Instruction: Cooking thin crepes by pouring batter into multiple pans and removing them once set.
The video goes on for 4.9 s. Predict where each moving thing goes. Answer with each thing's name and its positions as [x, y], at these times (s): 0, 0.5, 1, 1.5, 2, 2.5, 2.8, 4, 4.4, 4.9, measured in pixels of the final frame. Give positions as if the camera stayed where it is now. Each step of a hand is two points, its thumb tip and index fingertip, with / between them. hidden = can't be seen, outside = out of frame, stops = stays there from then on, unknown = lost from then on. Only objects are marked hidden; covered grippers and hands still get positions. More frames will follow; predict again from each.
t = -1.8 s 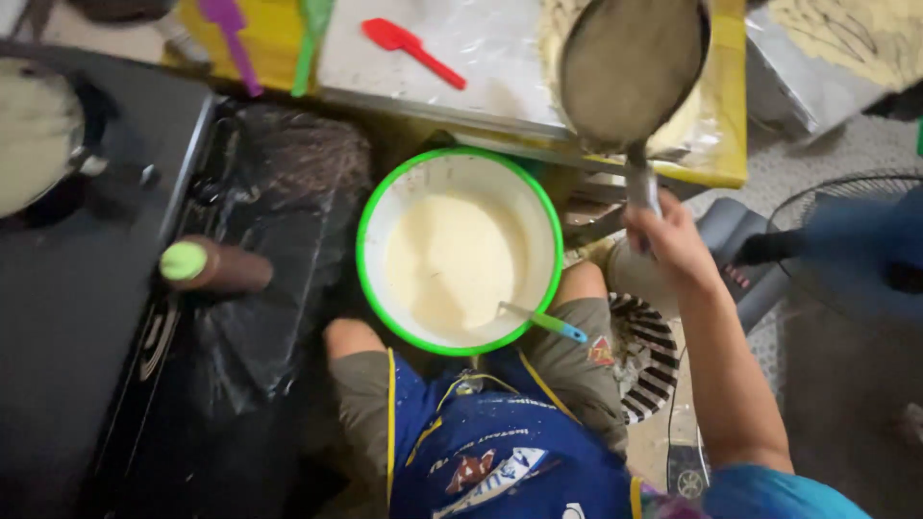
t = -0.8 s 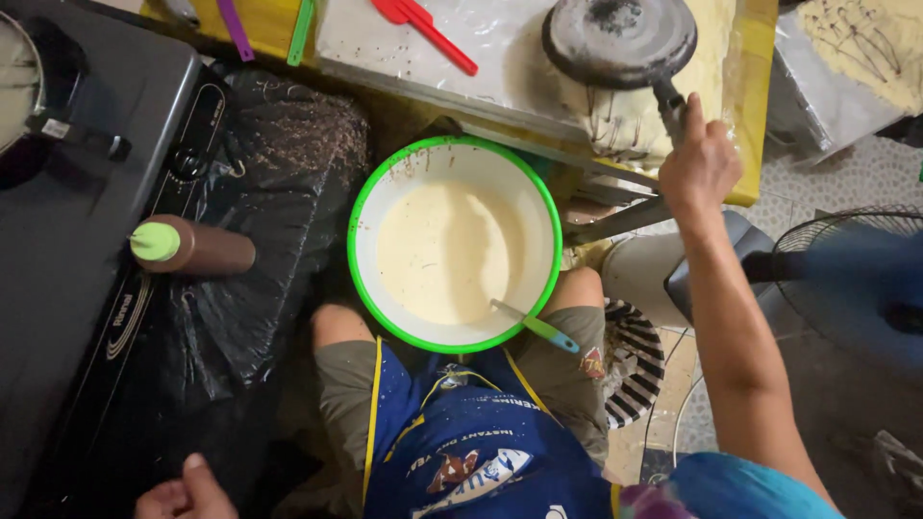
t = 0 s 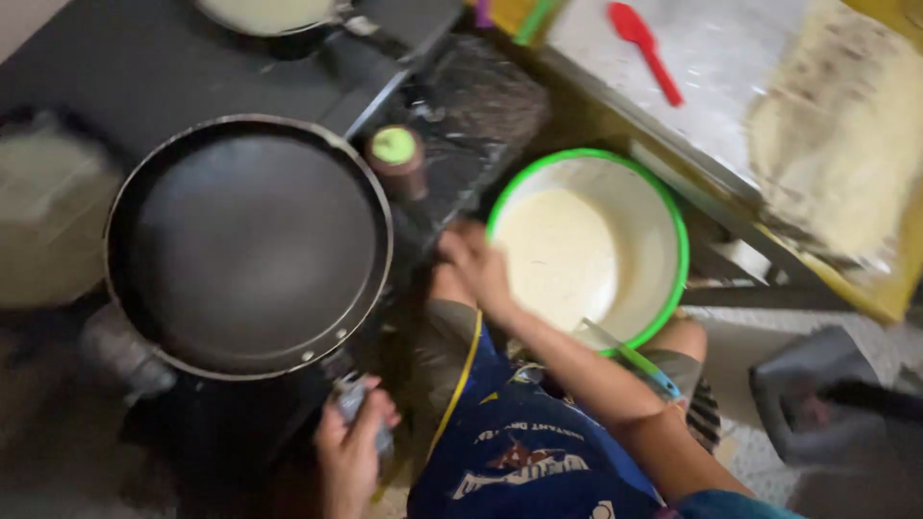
grey frying pan with wrapped handle: [248, 248] [386, 266] [597, 303] [552, 267] [128, 328] [532, 280] [563, 270] [549, 232] [604, 242] [612, 270]
chocolate squeeze bottle with green cap: [398, 163] [502, 201] [662, 372] [673, 282] [373, 184] [380, 188] stops
ladle with green and blue handle: [625, 353] [625, 353] [625, 353] [625, 353] [625, 353] [621, 342] [659, 318] [631, 260] [620, 288] [666, 269]
left hand: [381, 393]/[380, 386] [410, 391]/[406, 410] [544, 388]/[527, 405] [507, 375]/[497, 392] [322, 433]/[321, 434] [491, 373]/[469, 392] [506, 341]/[473, 346] [522, 323]/[526, 346] [564, 311]/[559, 337] [555, 345]/[544, 363]
right hand: [433, 251]/[453, 256] [476, 215]/[502, 163] [638, 379]/[649, 335] [632, 276]/[673, 230] [362, 222]/[390, 154] [643, 343]/[656, 345] [721, 356]/[719, 348] [703, 346]/[713, 315] [679, 370]/[693, 341] [712, 361]/[727, 335]

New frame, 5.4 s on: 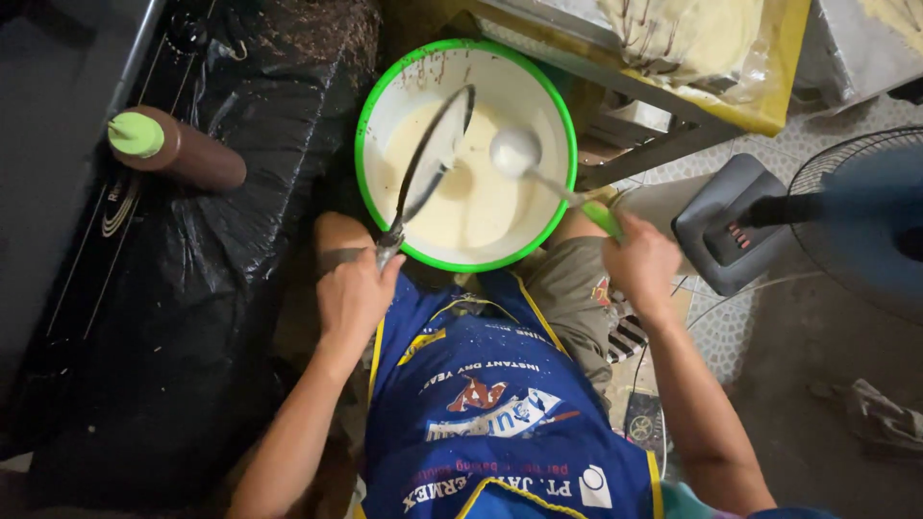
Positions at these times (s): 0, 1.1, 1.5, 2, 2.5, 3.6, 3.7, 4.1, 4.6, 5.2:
grey frying pan with wrapped handle: [437, 156] [435, 187] [409, 203] [391, 211] [373, 197] outside outside [149, 36] stops
ladle with green and blue handle: [557, 187] [533, 255] stops
left hand: [405, 259]/[373, 275] [432, 300]/[430, 318] [423, 320]/[414, 336] [424, 317]/[408, 332] [409, 300]/[397, 309] outside outside [142, 75]/[224, 52] [362, 208]/[402, 210] [454, 163]/[442, 134]
right hand: [607, 242]/[615, 219] [598, 244]/[605, 236] [578, 239]/[606, 228] [580, 185]/[597, 180] outside outside/[427, 14] [511, 48]/[471, 60] [653, 130]/[642, 134] [683, 95]/[711, 50] [539, 99]/[542, 95]

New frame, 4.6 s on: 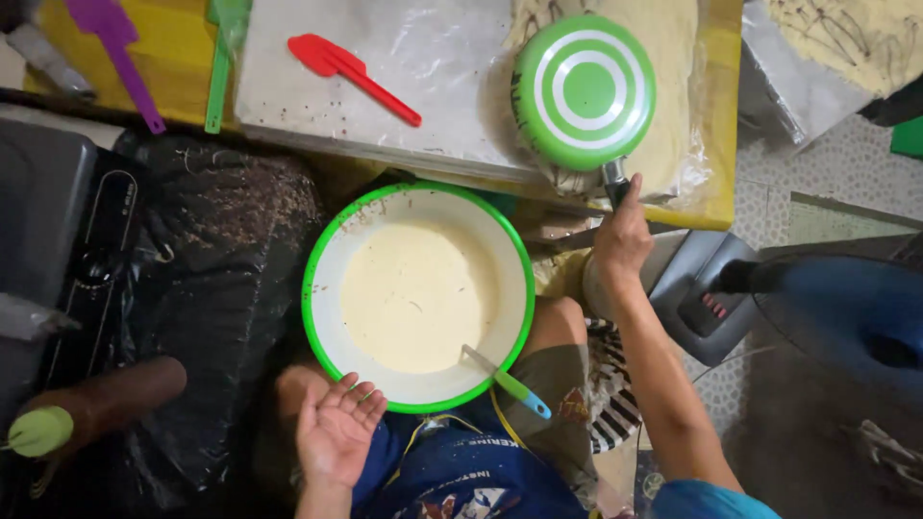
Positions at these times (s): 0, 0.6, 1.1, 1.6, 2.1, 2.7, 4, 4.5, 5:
green-bottomed frying pan with black handle: [584, 91] [366, 109] outside [167, 480] [396, 393] [80, 444] [490, 315] [410, 149] [409, 193]
chocolate squeeze bottle with green cap: [98, 407] [98, 407] [98, 407] [249, 408] [488, 434] [291, 320] [136, 350] stops
left hand: [312, 390]/[356, 379] [383, 385]/[371, 344] outside outside [398, 478]/[405, 500] outside [454, 454]/[456, 487] [454, 315]/[452, 333] [447, 336]/[443, 353]
right hand: [624, 212]/[641, 178] [467, 283]/[471, 275] [168, 446]/[171, 389] [236, 441]/[244, 363] [482, 452]/[489, 399] [273, 347]/[302, 284] [626, 344]/[642, 348] [608, 152]/[611, 166] [610, 138]/[629, 147]

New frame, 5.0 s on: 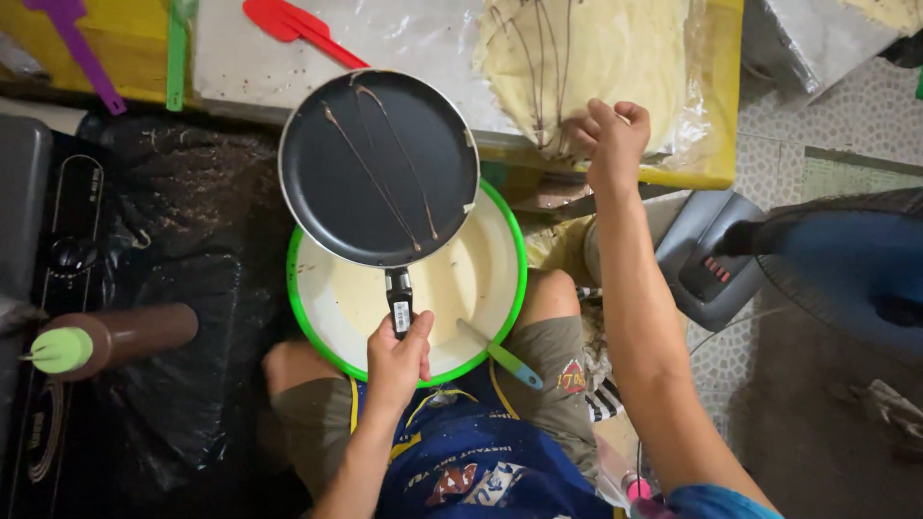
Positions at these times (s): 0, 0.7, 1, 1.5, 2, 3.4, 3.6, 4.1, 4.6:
green-bottomed frying pan with black handle: [379, 167] [320, 270] [336, 303] [375, 295] [333, 293] [414, 301] [416, 304] [407, 302] [360, 303]
ladle with green and blue handle: [500, 353] [493, 339] [487, 306] [464, 322] [427, 293] [467, 314] [470, 293] [450, 297] [501, 315]
left hand: [427, 314]/[423, 331] [334, 404]/[347, 422] [329, 405]/[328, 416] [356, 375]/[363, 392] [332, 376]/[345, 395] [393, 403]/[398, 422] [396, 404]/[402, 424] [388, 400]/[393, 419] [327, 407]/[323, 420]
right hand: [595, 98]/[618, 106] [523, 355]/[521, 334] [536, 324]/[532, 319] [551, 370]/[551, 337] [516, 354]/[507, 324] [546, 381]/[541, 349] [541, 376]/[540, 345] [524, 363]/[520, 338] [555, 371]/[557, 342]

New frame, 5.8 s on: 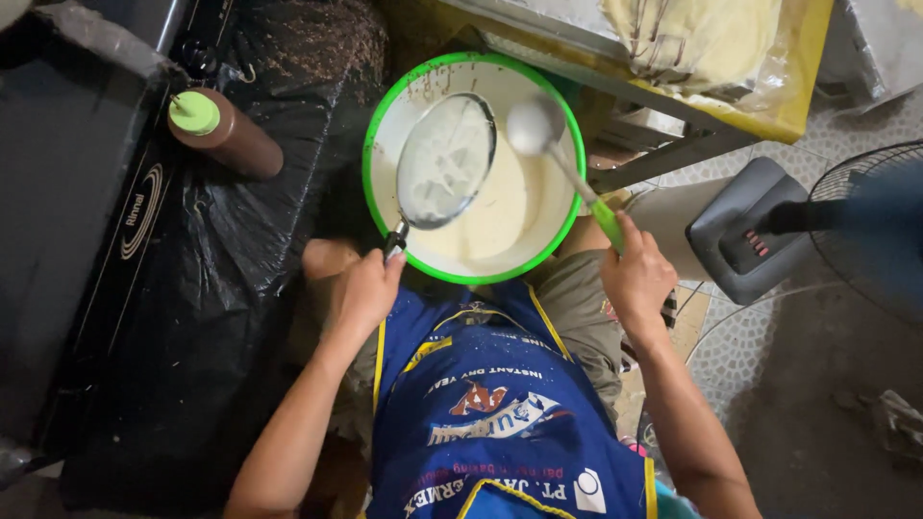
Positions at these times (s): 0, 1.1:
green-bottomed frying pan with black handle: [446, 161] [439, 188]
left hand: [404, 256]/[384, 273] [432, 269]/[437, 296]
right hand: [613, 251]/[617, 214] [496, 278]/[495, 247]

